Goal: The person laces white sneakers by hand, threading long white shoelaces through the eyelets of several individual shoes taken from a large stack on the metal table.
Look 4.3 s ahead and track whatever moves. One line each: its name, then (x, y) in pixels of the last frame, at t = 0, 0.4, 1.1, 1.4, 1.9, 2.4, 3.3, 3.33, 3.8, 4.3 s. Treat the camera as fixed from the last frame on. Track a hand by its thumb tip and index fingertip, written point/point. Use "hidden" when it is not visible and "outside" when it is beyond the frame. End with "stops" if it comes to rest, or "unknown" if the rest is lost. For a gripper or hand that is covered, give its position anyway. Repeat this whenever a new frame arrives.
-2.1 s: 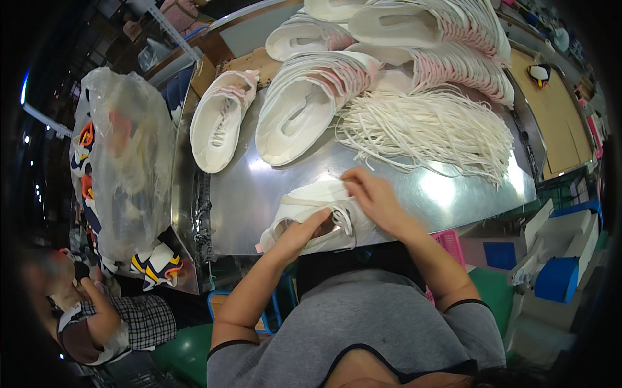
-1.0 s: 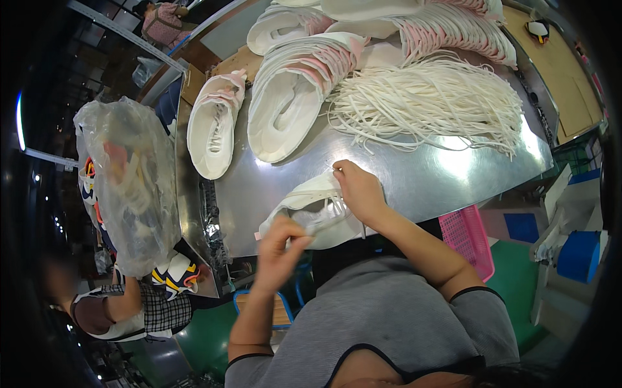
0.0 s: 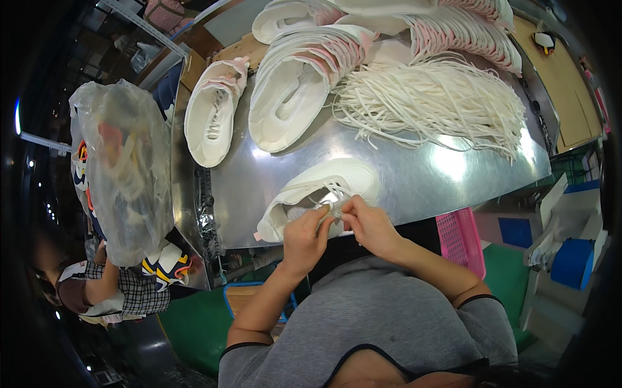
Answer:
white sneaker upper with pink heel tab: (318, 196) (323, 202) (326, 215) (321, 217) (322, 210) (327, 200) (329, 175) (325, 172) (314, 156) (332, 153)
white shoelace: (336, 200) (347, 200) (343, 208) (335, 204) (337, 215) (342, 202) (345, 191) (342, 189) (334, 171) (340, 203)
left hand: (332, 220)/(326, 211) (330, 224)/(325, 218) (337, 233)/(322, 207) (324, 213)/(309, 196) (326, 214)/(311, 199) (313, 208)/(304, 189) (328, 201)/(321, 194) (325, 198)/(320, 191) (323, 190)/(321, 183) (331, 193)/(331, 173)
right hand: (343, 217)/(346, 212) (351, 218)/(352, 208) (334, 189)/(330, 180) (326, 201)/(325, 197) (341, 213)/(345, 205) (353, 215)/(360, 200) (366, 233)/(359, 223) (364, 249)/(354, 241) (344, 182)/(342, 184) (352, 204)/(332, 213)

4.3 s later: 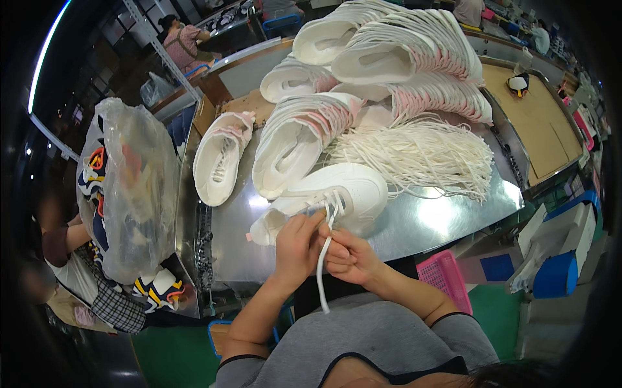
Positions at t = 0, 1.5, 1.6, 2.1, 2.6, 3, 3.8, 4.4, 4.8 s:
white sneaker upper with pink heel tab: (321, 201) (315, 216) (317, 227) (316, 227) (322, 227) (325, 230) (320, 239) (323, 241) (315, 242)
white shoelace: (327, 238) (344, 237) (347, 242) (336, 222) (344, 232) (347, 236) (327, 246) (344, 234) (332, 240)
left hand: (319, 234)/(320, 216) (325, 233)/(326, 222) (327, 237)/(327, 226) (333, 243)/(329, 232) (335, 241)/(325, 239) (336, 247)/(329, 244) (327, 257)/(328, 254) (332, 256)/(330, 243) (313, 233)/(308, 218)
right hand: (336, 239)/(319, 246) (345, 271)/(342, 270) (345, 257)/(343, 254) (340, 219)/(341, 210) (354, 248)/(356, 243) (349, 249)/(350, 245) (334, 250)/(333, 241) (354, 225)/(354, 219) (340, 242)/(333, 234)

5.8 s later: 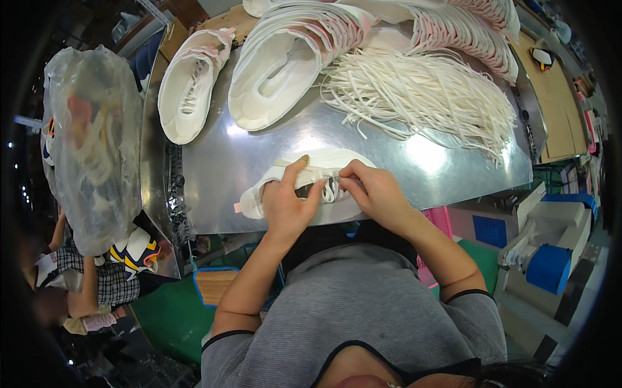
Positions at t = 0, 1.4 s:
right hand: (344, 182)/(346, 176) (328, 188)/(325, 182)

